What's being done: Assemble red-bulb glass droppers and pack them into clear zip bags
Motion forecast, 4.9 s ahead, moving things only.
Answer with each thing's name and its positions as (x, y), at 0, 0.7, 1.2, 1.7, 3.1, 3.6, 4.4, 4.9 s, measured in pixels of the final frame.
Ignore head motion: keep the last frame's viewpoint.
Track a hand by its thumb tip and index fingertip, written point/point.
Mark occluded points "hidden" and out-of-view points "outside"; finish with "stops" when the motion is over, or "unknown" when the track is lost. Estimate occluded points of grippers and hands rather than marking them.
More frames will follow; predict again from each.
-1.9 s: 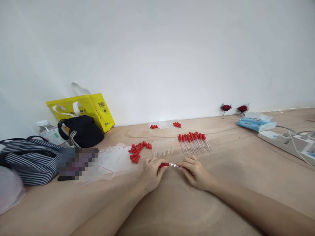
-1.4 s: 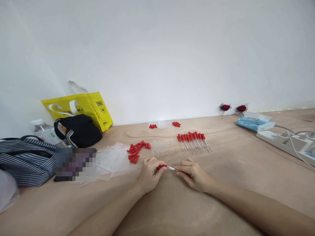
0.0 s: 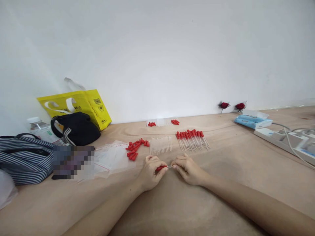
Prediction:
red rubber bulb: (161, 168) (173, 135) stops
clear glass dropper tube: (170, 167) (175, 143) hidden hidden (175, 145) stops
red rubber bulb: hidden hidden hidden hidden (159, 160) (155, 162) (159, 167) (161, 170)
clear glass dropper tube: hidden hidden hidden hidden (170, 161) (169, 163) (171, 166) (172, 169)
left hand: (166, 169)/(167, 171) (145, 154)/(144, 147) (146, 150)/(145, 149) (148, 144)/(147, 145) (161, 161)/(163, 161) (162, 162)/(163, 163) (164, 167)/(165, 169) (166, 170)/(168, 172)
right hand: (175, 166)/(172, 170) (177, 142)/(176, 140) (175, 142)/(176, 142) (171, 143)/(173, 144) (177, 165)/(174, 166) (176, 169)/(170, 167) (179, 165)/(174, 167) (174, 166)/(175, 175)

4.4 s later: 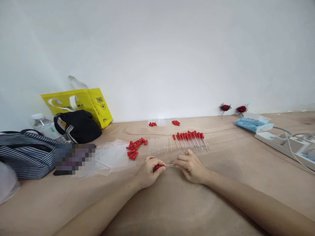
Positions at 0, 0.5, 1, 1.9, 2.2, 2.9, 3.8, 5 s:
red rubber bulb: (159, 167) (161, 169) (162, 167) (176, 136) stops
red rubber bulb: hidden hidden hidden hidden hidden (150, 142) (160, 159) (159, 166)
clear glass dropper tube: hidden hidden hidden hidden hidden (170, 138) (173, 160) (170, 166)
left hand: (163, 167)/(165, 169) (166, 170)/(167, 172) (164, 169)/(165, 172) (149, 153)/(148, 157) (141, 144)/(141, 142) (149, 145)/(148, 146) (162, 160)/(163, 163) (164, 166)/(165, 171)
right hand: (179, 165)/(174, 167) (173, 166)/(175, 175) (176, 172)/(177, 173) (177, 141)/(178, 142) (170, 142)/(173, 145) (174, 143)/(175, 143) (178, 163)/(176, 164) (177, 166)/(172, 168)

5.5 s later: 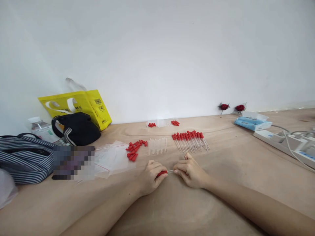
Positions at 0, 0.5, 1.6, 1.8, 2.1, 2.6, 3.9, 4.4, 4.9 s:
red rubber bulb: (162, 172) (161, 169) (171, 137) stops
clear glass dropper tube: (171, 172) (171, 170) hidden hidden hidden (173, 146) stops
red rubber bulb: hidden hidden hidden hidden (150, 143) (162, 166) (161, 172) (162, 175) (163, 169)
clear glass dropper tube: hidden hidden hidden hidden (170, 140) (178, 158) (172, 172) (171, 173) (170, 171)
left hand: (166, 174)/(167, 176) (165, 171)/(167, 171) (144, 144)/(142, 147) (147, 143)/(144, 147) (146, 145)/(146, 146) (162, 167)/(165, 164) (165, 172)/(166, 174) (167, 175)/(167, 178) (164, 170)/(167, 166)
right hand: (176, 170)/(176, 175) (175, 173)/(174, 173) (166, 143)/(170, 146) (166, 144)/(168, 146) (169, 142)/(171, 145) (182, 161)/(176, 158) (177, 172)/(175, 175) (176, 173)/(175, 178) (176, 174)/(173, 174)

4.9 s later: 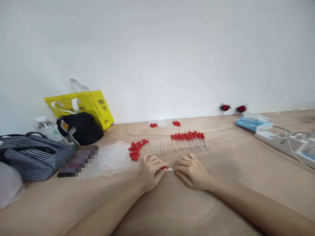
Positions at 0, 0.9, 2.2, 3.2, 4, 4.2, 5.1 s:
red rubber bulb: hidden hidden hidden (150, 152) (165, 164) (164, 163) (162, 164)
clear glass dropper tube: hidden hidden hidden hidden (182, 156) (177, 160) (171, 166)
clear zip bag with pile of red bulbs: (137, 149) (138, 148) (152, 149) stops
left hand: (166, 169)/(169, 165) (141, 146)/(139, 140) (157, 157)/(157, 143) (154, 153)/(154, 151) (166, 167)/(169, 165) (165, 165)/(168, 164) (165, 165)/(167, 167)
right hand: (177, 173)/(175, 173) (163, 145)/(164, 146) (169, 153)/(167, 146) (177, 149)/(177, 145) (186, 159)/(183, 161) (181, 162)/(179, 164) (176, 170)/(172, 171)

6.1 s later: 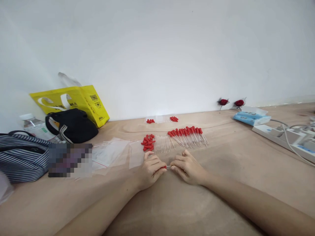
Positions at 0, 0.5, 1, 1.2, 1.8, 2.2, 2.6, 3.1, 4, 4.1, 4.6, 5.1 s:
red rubber bulb: (163, 167) (171, 134) stops
clear glass dropper tube: (170, 167) (178, 140) hidden hidden hidden hidden (175, 142) stops
red rubber bulb: hidden hidden hidden hidden hidden (144, 145) (160, 160) (160, 164) (162, 160) (162, 159) (160, 161) (162, 167)
clear glass dropper tube: hidden hidden hidden hidden hidden (175, 145) (175, 160) (172, 162) (173, 157) (171, 158) (170, 161) (171, 166)
left hand: (165, 168)/(167, 170) (159, 159)/(159, 149) (158, 160)/(159, 155) (156, 158)/(156, 153) (144, 147)/(148, 145) (145, 146)/(147, 146) (156, 161)/(163, 159) (158, 165)/(162, 161) (162, 160)/(164, 163) (162, 160)/(164, 163) (163, 161)/(164, 163) (164, 166)/(165, 169)
right hand: (173, 167)/(171, 169) (181, 139)/(180, 138) (175, 138)/(177, 138) (174, 137)/(178, 137) (174, 143)/(175, 146) (180, 147)/(182, 150) (183, 160)/(184, 162) (178, 162)/(175, 162) (178, 159)/(178, 161) (177, 160)/(177, 163) (176, 163)/(174, 165) (177, 165)/(177, 169)

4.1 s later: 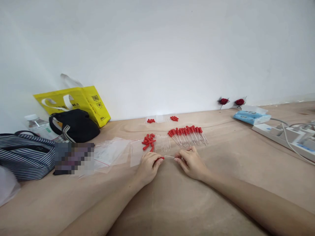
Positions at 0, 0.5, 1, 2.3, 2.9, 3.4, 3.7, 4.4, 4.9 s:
red rubber bulb: (161, 158) (160, 160) (162, 165) (170, 135) stops
clear glass dropper tube: (171, 157) (170, 160) (171, 164) (174, 140) hidden hidden hidden (172, 142) (172, 142)
red rubber bulb: hidden hidden hidden hidden hidden (151, 149) (157, 155) (160, 158) (160, 157)
clear glass dropper tube: hidden hidden hidden hidden hidden hidden (169, 138) (171, 157) (170, 158)
left hand: (162, 159)/(164, 161) (163, 160)/(164, 162) (164, 164)/(165, 168) (152, 153)/(151, 144) (151, 154)/(148, 153) (151, 151)/(149, 152) (154, 157)/(154, 156) (162, 160)/(163, 160) (162, 159)/(164, 159)
right hand: (177, 159)/(177, 161) (175, 161)/(174, 163) (177, 164)/(176, 167) (175, 141)/(174, 143) (171, 138)/(173, 140) (169, 141)/(171, 142) (172, 143)/(173, 146) (178, 161)/(174, 161) (177, 163)/(172, 162)

